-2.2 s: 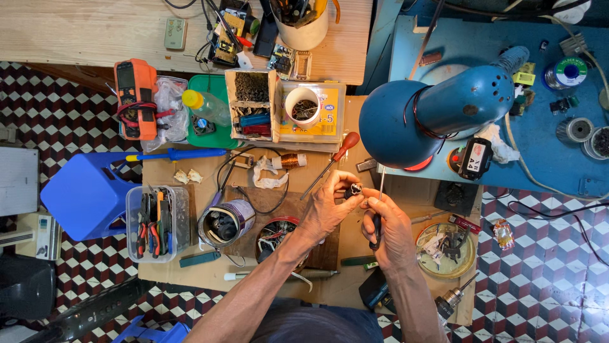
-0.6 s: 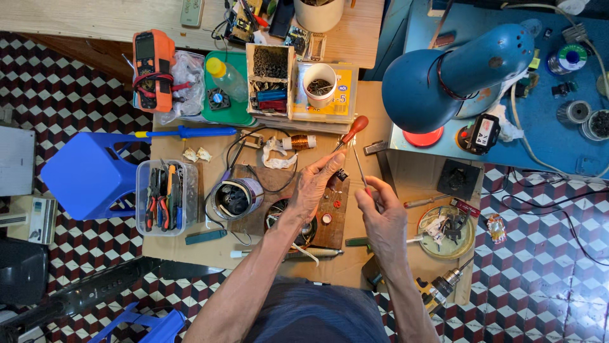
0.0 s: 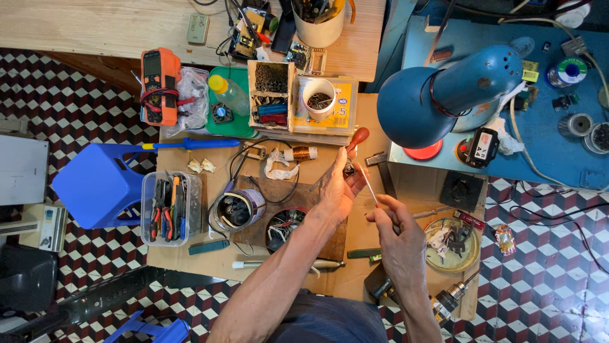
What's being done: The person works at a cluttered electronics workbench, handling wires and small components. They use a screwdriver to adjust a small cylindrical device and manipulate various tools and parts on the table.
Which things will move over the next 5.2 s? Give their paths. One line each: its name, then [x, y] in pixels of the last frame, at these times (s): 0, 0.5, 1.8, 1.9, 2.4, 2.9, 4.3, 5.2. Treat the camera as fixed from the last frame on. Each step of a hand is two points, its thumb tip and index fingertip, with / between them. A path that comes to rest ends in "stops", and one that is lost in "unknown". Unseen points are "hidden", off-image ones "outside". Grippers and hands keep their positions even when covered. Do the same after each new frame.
black-handled flat screwdriver: [377, 203] [372, 203] [368, 199] [368, 198] [366, 199] [368, 202] [369, 202] [365, 207]
small black cylindrical switch: [348, 170] [346, 167] [344, 162] [344, 161] [341, 159] [346, 159] [339, 173] [336, 179]
left hand: [339, 149]/[352, 151] [337, 147]/[351, 148] [338, 143]/[350, 143] [337, 142]/[351, 141] [333, 142]/[346, 142] [338, 144]/[351, 139] [334, 162]/[340, 151] [332, 174]/[337, 159]
right hand: [378, 213]/[378, 199] [371, 209]/[373, 198] [369, 206]/[370, 197] [369, 205]/[372, 194] [367, 206]/[368, 195] [370, 201]/[356, 203] [364, 198]/[371, 202] [356, 201]/[365, 203]

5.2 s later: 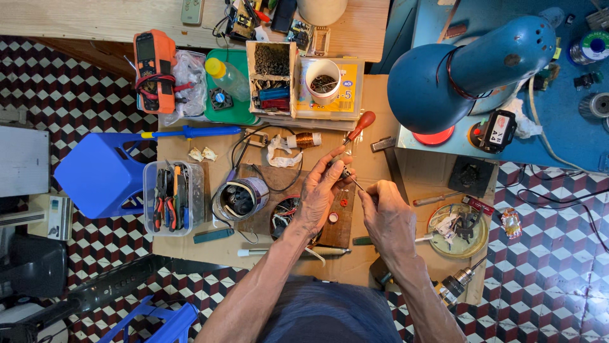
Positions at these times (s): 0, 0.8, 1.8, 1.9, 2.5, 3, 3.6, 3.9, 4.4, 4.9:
black-handled flat screwdriver: [372, 200] [368, 214] [358, 219] [360, 220] [375, 232] [392, 212] [408, 170] [410, 168] [407, 171] [402, 177]
small black cylindrical switch: [342, 171] [339, 179] [341, 184] [327, 173] [329, 182] [345, 174] [388, 155] [392, 151] [386, 158] [388, 160]
left hand: [337, 166]/[342, 150] [332, 173]/[337, 161] [345, 188]/[346, 172] [333, 176]/[334, 163] [321, 171]/[326, 180] [338, 162]/[344, 173] [374, 144]/[385, 156] [376, 144]/[388, 152] [376, 153]/[380, 153] [398, 167]/[390, 151]
right hand: [363, 194]/[372, 196] [355, 187]/[351, 189] [354, 185]/[352, 191] [354, 192]/[350, 194] [377, 201]/[363, 208] [390, 183]/[373, 181] [382, 154]/[396, 142] [388, 153]/[397, 142] [394, 152]/[391, 148] [404, 156]/[394, 160]

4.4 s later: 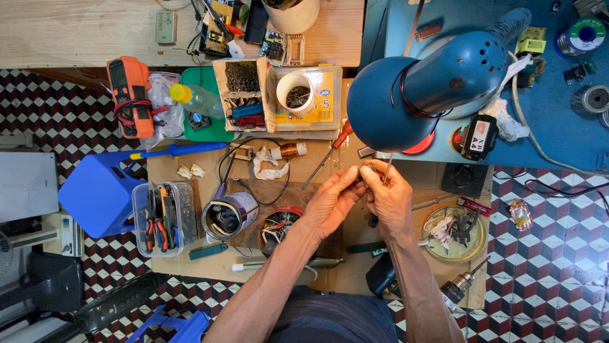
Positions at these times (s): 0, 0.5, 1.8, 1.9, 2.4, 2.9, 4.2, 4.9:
black-handled flat screwdriver: [382, 189] [378, 195] [376, 210] [374, 212] [364, 219] [365, 223] [364, 231] [376, 219]
small black cylindrical switch: [360, 176] [362, 178] [334, 195] [334, 195] [332, 195] [335, 197] stops
left hand: [349, 172]/[355, 170] [368, 188]/[361, 170] [339, 206]/[336, 184] [339, 206]/[336, 184] [337, 206]/[333, 185] [343, 205]/[335, 189] [343, 211]/[340, 193] [339, 212]/[342, 191]
right hand: [366, 171]/[366, 165] [379, 172]/[370, 177] [361, 210]/[365, 208] [357, 211]/[360, 209] [353, 216]/[357, 215] [354, 217]/[356, 213] [353, 222]/[353, 213] [362, 214]/[369, 218]

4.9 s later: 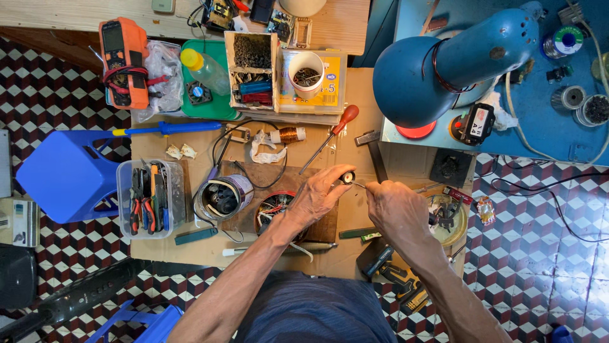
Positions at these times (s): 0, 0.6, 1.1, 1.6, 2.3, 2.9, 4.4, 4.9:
black-handled flat screwdriver: [383, 195] [372, 205] [372, 209] [367, 212] [361, 214] [362, 215] [374, 216] [377, 208]
small black cylindrical switch: [345, 177] [342, 178] [343, 185] [342, 188] [340, 185] [343, 188] [346, 183] [344, 163]
left hand: [348, 188]/[352, 168] [344, 188]/[346, 170] [342, 195]/[350, 176] [342, 196]/[347, 177] [344, 193]/[342, 175] [347, 195]/[343, 178] [351, 187]/[348, 174] [349, 168]/[345, 155]
right hand: [370, 191]/[375, 196] [366, 200]/[365, 205] [362, 204]/[359, 205] [359, 206]/[355, 207] [354, 204]/[351, 202] [356, 205]/[352, 205] [368, 195]/[359, 194] [377, 187]/[364, 186]

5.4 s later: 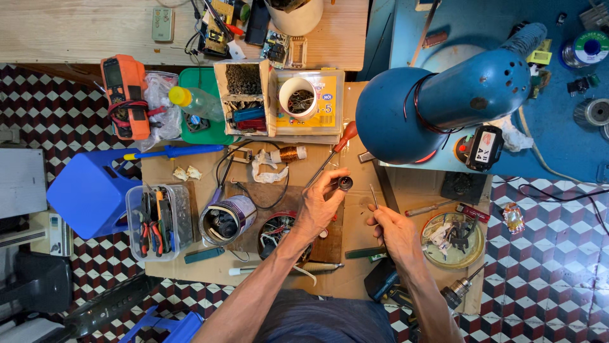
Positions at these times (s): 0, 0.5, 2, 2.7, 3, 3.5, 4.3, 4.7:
black-handled flat screwdriver: [383, 224] [378, 221] [372, 208] [384, 209] [381, 216] [376, 217] [375, 218] [368, 223]
small black cylindrical switch: [343, 183] [343, 182] [355, 198] [349, 189] [343, 185] [341, 187] stops
left hand: [345, 188]/[347, 173] [347, 188]/[347, 174] [360, 207]/[362, 186] [352, 199]/[353, 179] [345, 192]/[348, 176] [346, 194]/[348, 176] [343, 195]/[341, 175] [345, 198]/[346, 180]
right hand: [378, 212]/[369, 207] [373, 211]/[364, 203] [362, 206]/[362, 191] [377, 203]/[368, 200] [370, 212]/[368, 199] [367, 216]/[365, 207] [365, 214]/[361, 205] [364, 214]/[354, 208]

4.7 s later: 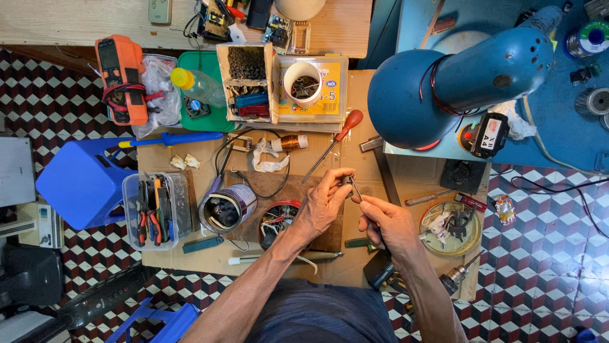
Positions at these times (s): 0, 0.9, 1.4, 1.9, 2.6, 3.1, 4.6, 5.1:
black-handled flat screwdriver: [371, 213] [364, 214] [345, 232] [365, 257] [350, 284] [359, 215] [383, 202] [381, 202]
small black cylindrical switch: [344, 180] [336, 193] [315, 208] hidden hidden hidden [337, 192] [343, 194]
left hand: [348, 188]/[350, 171] [335, 196]/[345, 178] [319, 193]/[323, 200] [295, 199]/[299, 200] [307, 201]/[308, 195] [312, 195]/[313, 192] [349, 176]/[357, 178] [353, 180]/[358, 184]
right hand: [367, 205]/[357, 199] [357, 205]/[347, 201] [336, 227]/[330, 230] [361, 255]/[354, 254] [347, 282]/[343, 275] [348, 211]/[349, 214] [380, 186]/[375, 185] [376, 189]/[368, 183]

